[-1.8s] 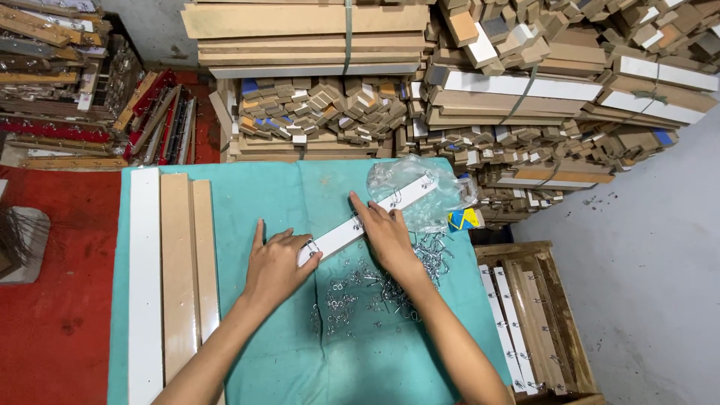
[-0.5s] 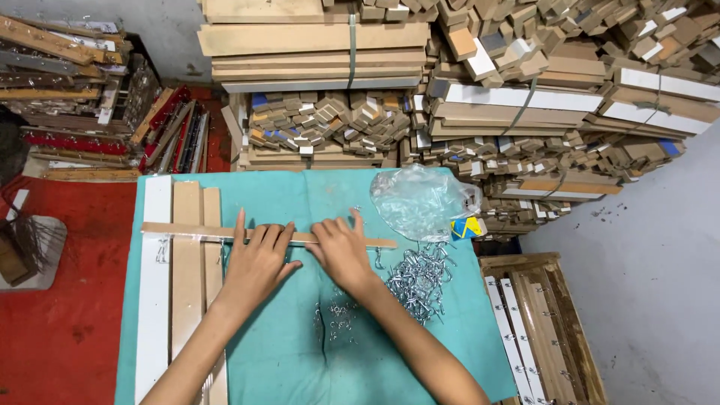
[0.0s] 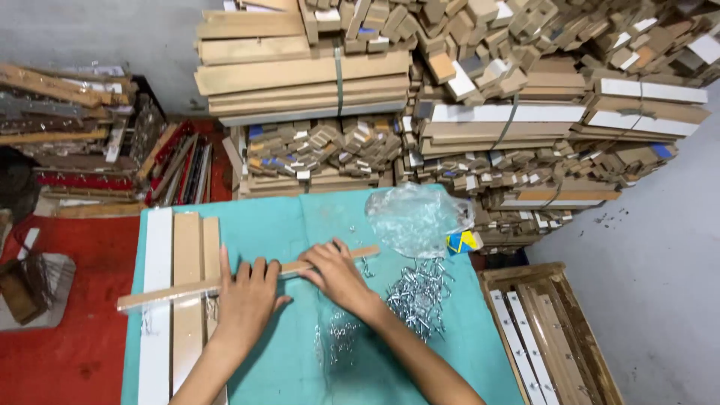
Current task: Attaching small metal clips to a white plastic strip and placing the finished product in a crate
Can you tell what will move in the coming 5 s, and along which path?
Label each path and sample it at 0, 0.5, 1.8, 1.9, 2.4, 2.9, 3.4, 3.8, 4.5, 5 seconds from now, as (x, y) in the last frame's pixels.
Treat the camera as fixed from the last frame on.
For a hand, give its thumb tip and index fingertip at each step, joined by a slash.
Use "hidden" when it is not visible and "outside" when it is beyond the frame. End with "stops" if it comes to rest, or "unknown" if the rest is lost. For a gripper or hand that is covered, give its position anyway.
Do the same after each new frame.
left hand: (286, 302)/(271, 269) (298, 298)/(273, 267) (307, 293)/(280, 277) (306, 294)/(280, 276) (303, 297)/(279, 276) (324, 276)/(313, 262) stops
right hand: (298, 275)/(302, 262) (318, 284)/(326, 253) (315, 306)/(332, 261) (313, 307)/(335, 266) (323, 278)/(338, 254) (372, 285)/(372, 280) (353, 305)/(353, 306) (342, 313)/(343, 309) (340, 314)/(332, 314) (360, 265)/(359, 264)

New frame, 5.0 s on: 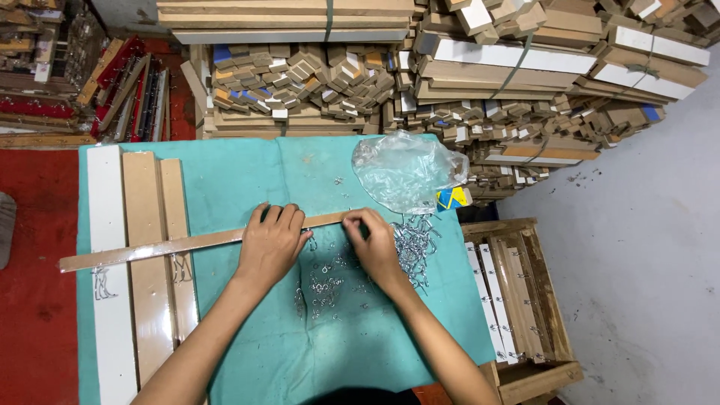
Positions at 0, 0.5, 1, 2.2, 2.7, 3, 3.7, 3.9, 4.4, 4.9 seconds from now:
right hand: (345, 222)/(344, 221) (334, 237)/(332, 238) (340, 216)/(341, 216) (338, 214)/(340, 216) (342, 218)/(339, 219) (344, 219)/(336, 219) (333, 217)/(341, 219) (338, 224)/(347, 212) (336, 217)/(338, 218) (338, 218)/(339, 217)

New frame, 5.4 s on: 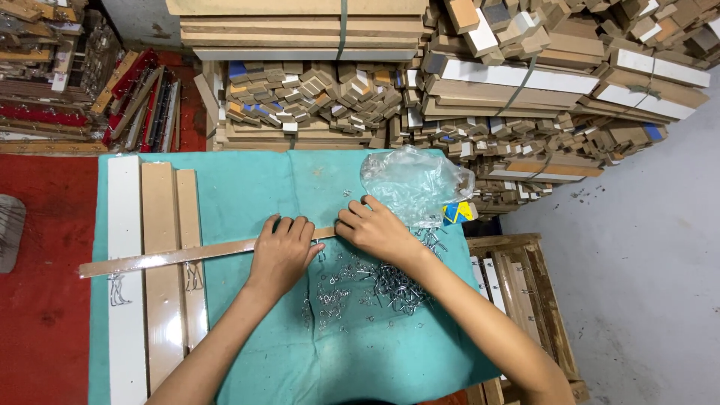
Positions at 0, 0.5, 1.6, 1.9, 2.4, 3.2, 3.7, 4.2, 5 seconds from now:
left hand: (322, 244)/(306, 231) (323, 243)/(307, 230) (329, 240)/(314, 213) stops

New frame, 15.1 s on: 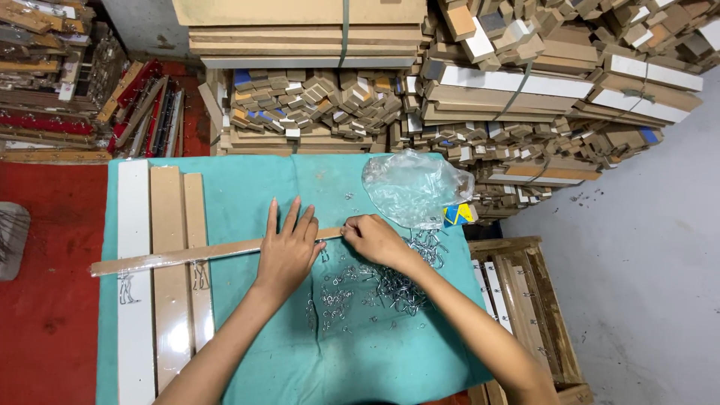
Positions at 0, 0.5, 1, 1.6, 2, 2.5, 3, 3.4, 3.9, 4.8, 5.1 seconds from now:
long white and tan strip with metal hooks: (238, 247) (237, 248) (236, 248) (236, 246) (236, 247) (237, 248) (236, 248) (303, 224) (330, 226) stops
left hand: (329, 241)/(315, 220) (327, 241)/(313, 222) (327, 241)/(313, 222) (328, 241)/(314, 221) (327, 241)/(313, 221) (328, 241)/(314, 222) (321, 241)/(319, 213) (283, 244)/(269, 219) (307, 247)/(294, 235) (283, 262)/(282, 242) (275, 251)/(276, 247)
right hand: (348, 232)/(353, 243) (346, 234)/(348, 229) (342, 232)/(348, 234) (346, 229)/(347, 234) (343, 228)/(348, 230) (345, 235)/(343, 231) (331, 240)/(317, 232) (387, 219)/(361, 205) (394, 213)/(377, 197) (346, 266)/(344, 264) (328, 258)/(331, 259)

